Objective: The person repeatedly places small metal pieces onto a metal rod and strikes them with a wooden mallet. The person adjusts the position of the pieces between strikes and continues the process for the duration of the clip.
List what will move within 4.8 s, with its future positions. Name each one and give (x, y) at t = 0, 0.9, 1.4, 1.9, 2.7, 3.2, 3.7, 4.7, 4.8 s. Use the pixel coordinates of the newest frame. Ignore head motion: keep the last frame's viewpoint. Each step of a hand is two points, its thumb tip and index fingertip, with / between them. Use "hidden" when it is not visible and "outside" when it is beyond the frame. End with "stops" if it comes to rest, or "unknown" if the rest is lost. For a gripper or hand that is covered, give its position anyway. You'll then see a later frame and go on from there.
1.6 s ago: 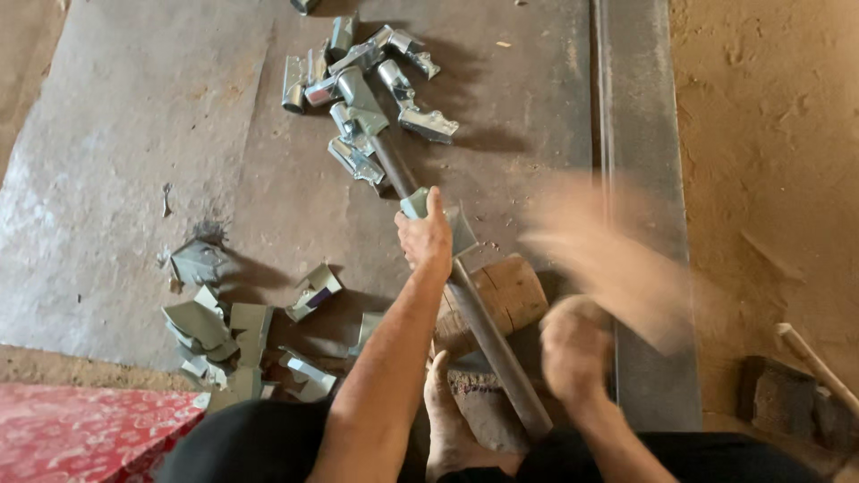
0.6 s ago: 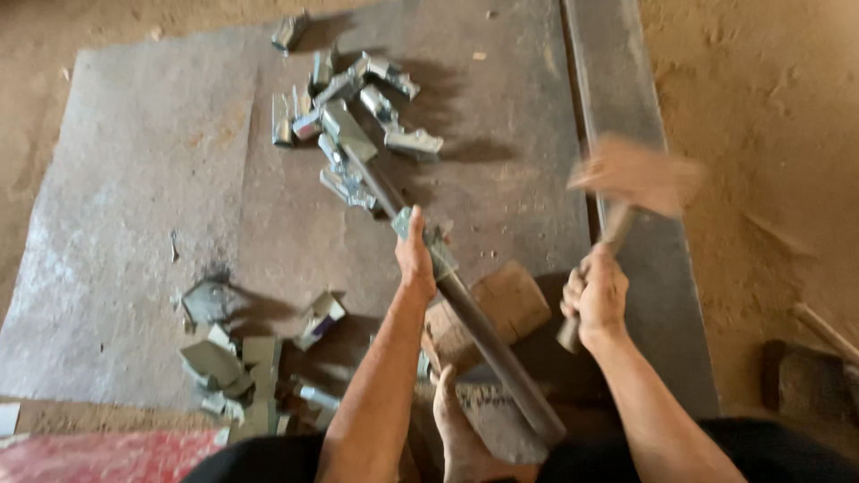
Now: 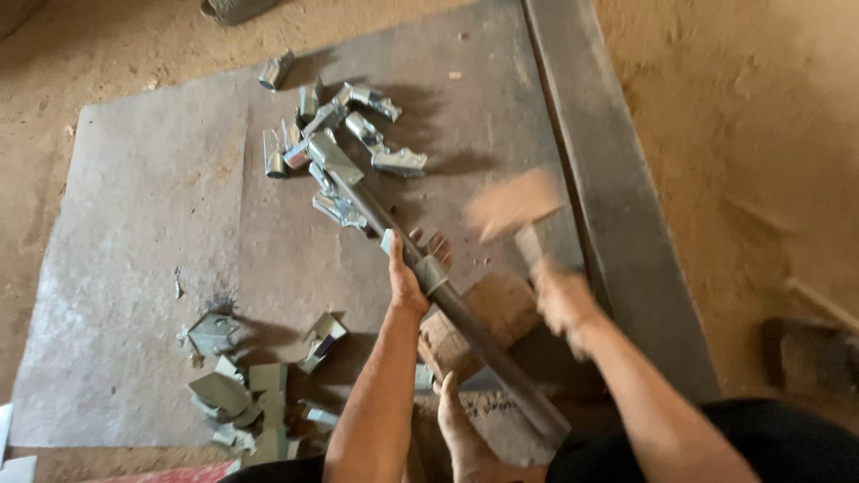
wooden mallet: (521, 223) (683, 149) (610, 180) (482, 228) (463, 238) (530, 182) (494, 217) (501, 260) (501, 266)
grey-green sheet metal piece: (417, 263) (420, 268) (418, 289) (427, 259) (431, 271) (417, 261) (425, 264) (367, 209) (339, 171)
curled grey-green sheet metal piece: (334, 160) (334, 160) (334, 160) (334, 160) (334, 160) (334, 160) (334, 160) (334, 160) (298, 125)
left hand: (392, 237)/(421, 230) (444, 289)/(432, 232) (416, 310)/(410, 283) (416, 231)/(404, 235) (378, 236)/(401, 251) (378, 244)/(413, 243) (409, 234)/(429, 233) (369, 181)/(392, 192) (326, 162)/(340, 169)
right hand: (546, 266)/(533, 290) (617, 222)/(619, 233) (613, 254)/(629, 260) (515, 302)/(521, 308) (499, 298)/(507, 303) (543, 278)/(543, 314) (526, 289)/(537, 308) (530, 333)/(545, 355) (528, 334)/(541, 355)

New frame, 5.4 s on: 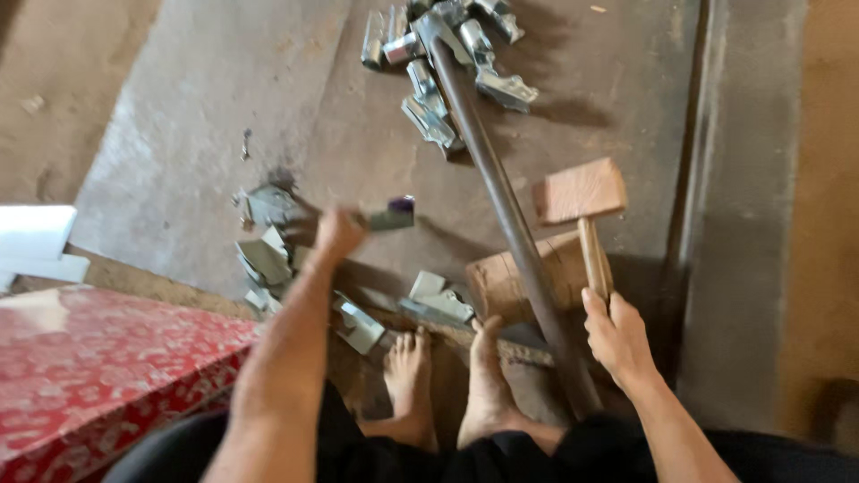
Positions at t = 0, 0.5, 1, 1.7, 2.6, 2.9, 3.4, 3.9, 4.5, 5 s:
wooden mallet: (584, 211) (652, 176) (646, 169) (624, 203) (614, 205) (739, 267) (588, 209) (753, 180) (607, 197) (610, 209)
sheet metal piece with purple patch: (387, 215) (521, 142) (528, 185) (497, 185) (505, 187) (509, 181) (504, 187) (507, 190) (505, 199) (510, 215)
left hand: (365, 223)/(352, 208) (508, 136)/(489, 129) (512, 156)/(501, 153) (508, 157)/(471, 151) (503, 157)/(461, 164) (501, 148)/(468, 172) (494, 154)/(486, 173) (487, 154)/(502, 173) (476, 170)/(507, 183) (475, 172)/(517, 180)
right hand: (584, 295)/(588, 316) (662, 286)/(665, 295) (648, 275)/(649, 284) (622, 289)/(629, 299) (628, 283)/(632, 298) (655, 293)/(638, 307) (602, 281)/(609, 296) (678, 245)/(659, 267) (621, 259)/(594, 284) (625, 264)/(607, 290)

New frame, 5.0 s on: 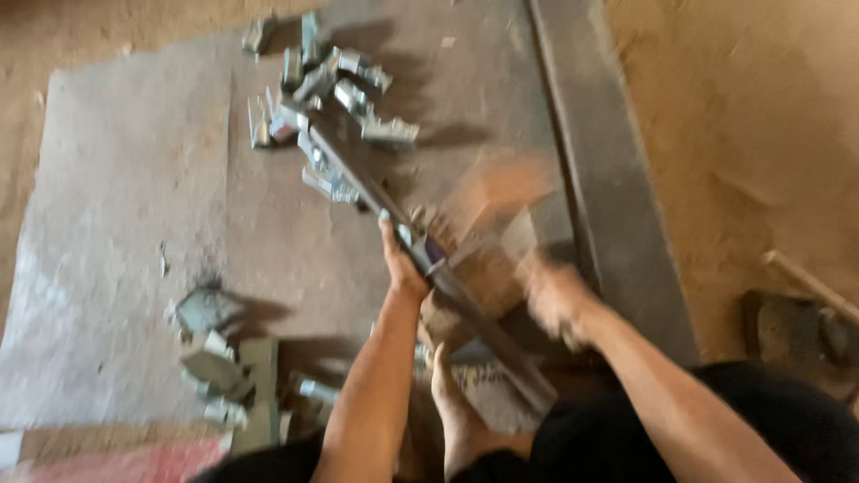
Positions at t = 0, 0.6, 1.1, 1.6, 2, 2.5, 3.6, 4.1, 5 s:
wooden mallet: (507, 212) (527, 217) (521, 120) (547, 154) (583, 155) (468, 198) (454, 197) (484, 226) (520, 181)
grey-green sheet metal piece: (301, 117) (301, 117) (301, 117) (301, 117) (301, 117) (301, 117) (301, 117) (303, 118) (290, 62)
sheet metal piece with purple patch: (419, 248) (398, 228) (376, 229) (428, 239) (425, 245) (411, 234) (416, 233) (334, 139) hidden
grey-green sheet metal piece: (390, 351) (390, 351) (390, 351) (390, 351) (390, 351) (390, 351) (390, 351) (390, 351) (314, 206)
left hand: (381, 218)/(423, 211) (429, 255)/(436, 244) (370, 219)/(360, 213) (377, 201)/(389, 228) (370, 210)/(396, 225) (367, 216)/(402, 212) (376, 212)/(418, 213) (295, 137)/(298, 135) (337, 165)/(323, 166)
right hand: (536, 255)/(531, 284) (493, 267)/(501, 268) (533, 252)/(533, 270) (521, 263)/(516, 271) (522, 255)/(520, 266) (497, 264)/(505, 288) (493, 270)/(504, 283) (500, 291)/(514, 311) (527, 279)/(539, 290)

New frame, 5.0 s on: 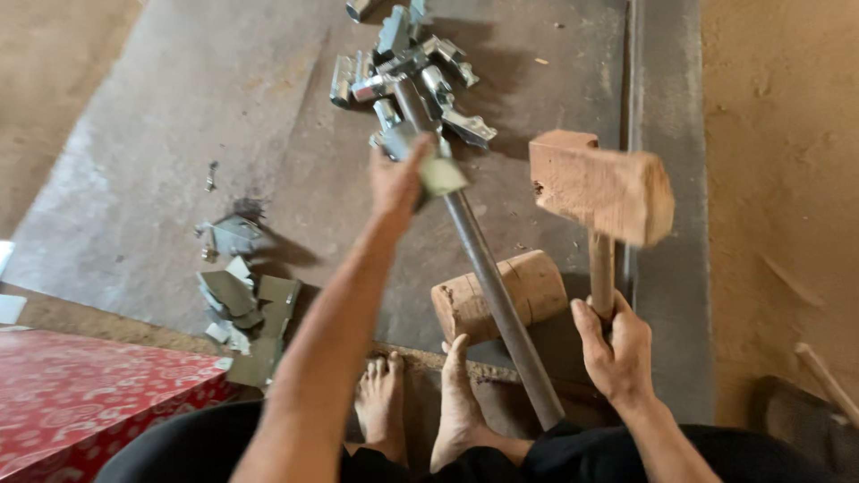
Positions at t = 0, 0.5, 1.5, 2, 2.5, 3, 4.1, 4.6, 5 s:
wooden mallet: (600, 205) (520, 256) (540, 236) (620, 198) (651, 215) (559, 218) (622, 261) (552, 192) (572, 175)
grey-green sheet metal piece: (424, 164) (452, 196) (472, 211) (467, 214) (468, 218) (461, 223) (456, 212) (415, 221) (467, 235)
left hand: (424, 139)/(403, 137) (468, 185)/(453, 181) (470, 187)/(438, 207) (464, 187)/(457, 201) (457, 186)/(462, 201) (442, 191)/(467, 200) (457, 247)/(481, 236) (417, 198)/(418, 199) (454, 188)/(432, 208)
right hand: (579, 300)/(584, 314) (548, 308)/(556, 303) (569, 297)/(567, 305) (605, 287)/(593, 308) (617, 274)/(591, 299) (569, 281)/(556, 306) (554, 278)/(552, 281) (553, 275)/(555, 297) (570, 278)/(565, 289)

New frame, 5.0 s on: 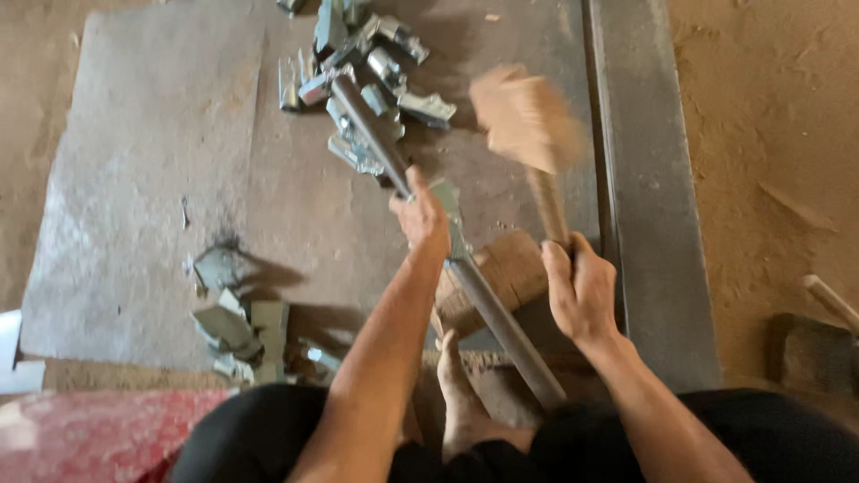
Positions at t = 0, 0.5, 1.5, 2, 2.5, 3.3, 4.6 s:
wooden mallet: (532, 141) (584, 151) (545, 158) (473, 191) (525, 216) (528, 217) (488, 241)
grey-green sheet metal piece: (444, 220) (439, 226) (437, 218) (441, 222) (372, 110) (329, 61) (329, 61)
grey-green sheet metal piece: (219, 267) (219, 267) (219, 267) (219, 267) (219, 267) (238, 242) (419, 188)
left hand: (420, 175)/(405, 199) (394, 184)/(409, 206) (405, 192)/(434, 197) (427, 189)/(454, 191) (356, 99)/(367, 122) (249, 231)/(240, 226) (424, 170)/(408, 177)
right hand: (547, 251)/(547, 262) (546, 242)/(536, 271) (533, 251)/(528, 262) (518, 268)/(534, 278) (553, 289)/(568, 299) (551, 295)/(570, 309) (519, 287)/(538, 286)

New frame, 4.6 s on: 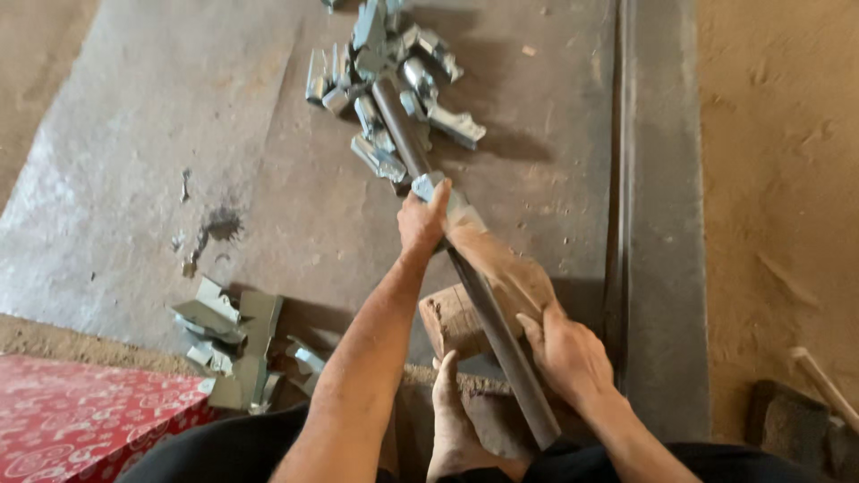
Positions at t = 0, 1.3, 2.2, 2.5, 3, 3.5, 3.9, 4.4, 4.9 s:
wooden mallet: (503, 268) (518, 240) (631, 212) (621, 208) (662, 188) (541, 201) (519, 213) (529, 202) (645, 179)
grey-green sheet metal piece: (443, 204) (452, 230) (454, 238) (455, 242) (454, 243) (411, 275) (454, 238) (451, 246) (448, 248)
left hand: (447, 187)/(427, 191) (439, 194)/(450, 210) (423, 203)/(463, 208) (420, 210)/(468, 211) (450, 277)/(471, 220) (429, 250)/(418, 220) (445, 199)/(428, 200) (419, 200)/(413, 211) (403, 198)/(423, 217)
right hand: (530, 320)/(546, 321) (557, 287)/(549, 313) (580, 274)/(571, 307) (589, 273)/(579, 304) (581, 275)/(571, 290) (541, 286)/(553, 296) (533, 288)/(539, 293) (533, 277)/(535, 280) (564, 272)/(553, 304)

